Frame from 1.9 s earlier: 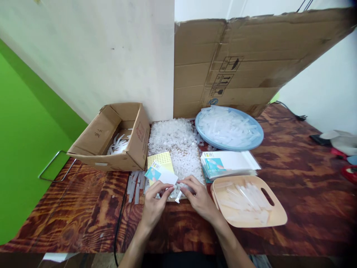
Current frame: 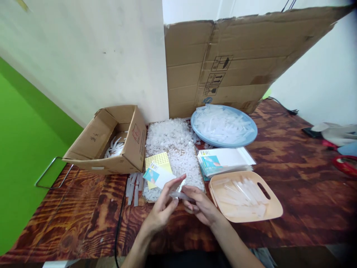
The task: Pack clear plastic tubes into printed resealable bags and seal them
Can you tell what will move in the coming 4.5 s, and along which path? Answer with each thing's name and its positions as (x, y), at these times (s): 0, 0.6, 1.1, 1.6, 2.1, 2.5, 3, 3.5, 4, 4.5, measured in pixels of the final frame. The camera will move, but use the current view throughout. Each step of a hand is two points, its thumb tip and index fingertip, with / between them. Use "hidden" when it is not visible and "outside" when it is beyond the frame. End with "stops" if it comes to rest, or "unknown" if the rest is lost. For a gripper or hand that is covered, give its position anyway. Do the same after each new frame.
clear plastic tube: (182, 196) (180, 201) (171, 203) (173, 204) (176, 205) (210, 184) (217, 172) (204, 175) (185, 178) hidden
printed resealable bag: (225, 159) (225, 159) (225, 159) (225, 159) (225, 159) (225, 159) (191, 162) (172, 182) (175, 186) (171, 183)
white adhesive liner strip: hidden hidden hidden hidden hidden hidden (214, 157) (194, 178) (201, 181) (194, 174)
left hand: (179, 199)/(180, 180) (175, 198)/(170, 176) (144, 175)/(156, 170) (148, 177)/(158, 174) (155, 181)/(163, 182) (189, 150)/(188, 151) (177, 159)/(176, 159) (159, 177)/(158, 174) (159, 179)/(161, 177) (163, 187)/(159, 177)
right hand: (182, 187)/(181, 195) (177, 190)/(179, 200) (169, 191)/(170, 201) (171, 191)/(170, 200) (173, 197)/(175, 203) (206, 185)/(208, 182) (225, 181)/(219, 177) (205, 178)/(204, 171) (195, 180)/(198, 180) (227, 183)/(225, 185)

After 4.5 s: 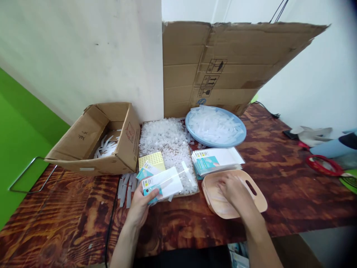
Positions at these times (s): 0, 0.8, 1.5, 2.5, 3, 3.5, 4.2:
printed resealable bag: (166, 184) (169, 184) (165, 190) (175, 209) (181, 201) (156, 191) (156, 175)
clear plastic tube: (222, 185) (177, 187) hidden hidden hidden hidden hidden
white adhesive liner strip: (188, 174) (195, 174) (176, 160) (130, 160) (111, 148) hidden hidden
left hand: (158, 188)/(153, 178) (159, 185)/(157, 173) (161, 205)/(167, 199) (122, 150)/(124, 150) (112, 149)/(114, 140) (152, 187)/(154, 178) (152, 185)/(155, 182)
right hand: (219, 182)/(217, 184) (190, 195)/(179, 185) (183, 171)/(175, 168) (173, 186)/(167, 183) (183, 173)/(178, 170) (166, 185)/(160, 178) (173, 180)/(168, 181)

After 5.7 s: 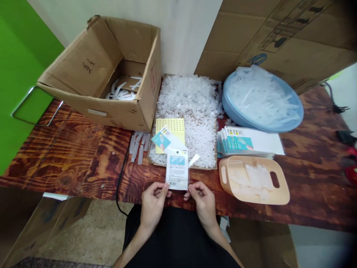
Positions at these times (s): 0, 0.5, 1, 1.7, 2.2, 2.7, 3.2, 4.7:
printed resealable bag: (177, 170) (176, 173) (179, 175) (183, 180) (191, 176) hidden hidden hidden
clear plastic tube: hidden hidden hidden hidden hidden hidden (240, 173) (246, 149)
printed resealable bag: hidden hidden hidden hidden hidden (262, 141) (262, 141) (185, 143)
left hand: (169, 185)/(168, 188) (168, 183)/(167, 193) (163, 184)/(162, 179) (185, 191)/(180, 193) (190, 187)/(184, 189) (211, 172)/(210, 178) (195, 155)/(197, 158) (162, 140)/(159, 139)
right hand: (189, 186)/(190, 191) (188, 182)/(191, 194) (191, 178)/(193, 192) (198, 191)/(192, 184) (214, 176)/(209, 185) unknown

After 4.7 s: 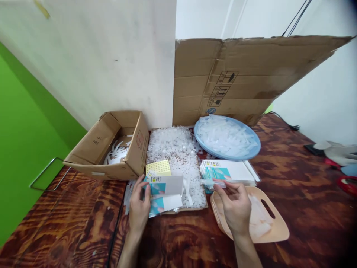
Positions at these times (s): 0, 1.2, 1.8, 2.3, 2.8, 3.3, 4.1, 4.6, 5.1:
clear plastic tube: (215, 182) (180, 193) hidden hidden hidden hidden hidden hidden hidden
printed resealable bag: (166, 185) (172, 190) (172, 193) (177, 193) (175, 209) (176, 210) (164, 233) (167, 239) (167, 239)
small clear plastic cap: hidden hidden hidden hidden hidden hidden hidden (184, 171) (193, 179)
left hand: (149, 186)/(148, 185) (159, 190)/(158, 184) (162, 192)/(161, 183) (166, 193)/(165, 186) (164, 201)/(165, 194) (166, 203)/(168, 202) (150, 228)/(143, 215) (173, 160)/(174, 160) (174, 158)/(175, 158)
right hand: (216, 185)/(224, 183) (191, 198)/(186, 192) (191, 203)/(189, 183) (197, 196)/(194, 180) (186, 213)/(184, 216) (186, 214)/(184, 216) (190, 175)/(185, 177) (190, 171)/(185, 172) (193, 177)/(196, 179)

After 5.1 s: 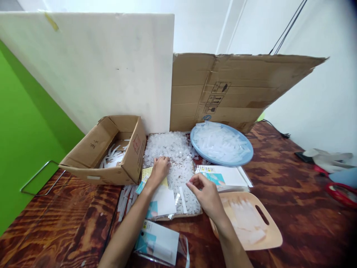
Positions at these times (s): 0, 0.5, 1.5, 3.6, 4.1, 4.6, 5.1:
clear plastic tube: hidden hidden (223, 213) (162, 197) (163, 199) (161, 199) (170, 199)
small clear plastic cap: (188, 183) (178, 192) hidden hidden hidden hidden hidden
left hand: (170, 163)/(171, 162) (171, 195)/(174, 194) (167, 209)/(170, 205) unknown
right hand: (188, 181)/(191, 183) (177, 189)/(179, 190) (221, 213)/(219, 213) (167, 200)/(165, 201) (166, 201)/(165, 202) (165, 199)/(164, 200) (165, 197)/(163, 194)

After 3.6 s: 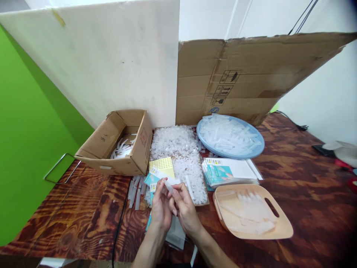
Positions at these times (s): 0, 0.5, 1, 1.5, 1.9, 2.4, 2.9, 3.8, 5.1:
clear plastic tube: (170, 187) (170, 189) (168, 189) (177, 189) (180, 195) (179, 196) (184, 197) (174, 198) (179, 204)
right hand: (174, 190)/(172, 191) (173, 191)/(172, 192) (172, 188)/(171, 190) (172, 187)/(170, 185) (173, 193)/(175, 193) (175, 195)/(174, 195) (180, 193)/(181, 194) (182, 191)/(179, 195) (182, 201)/(183, 202)

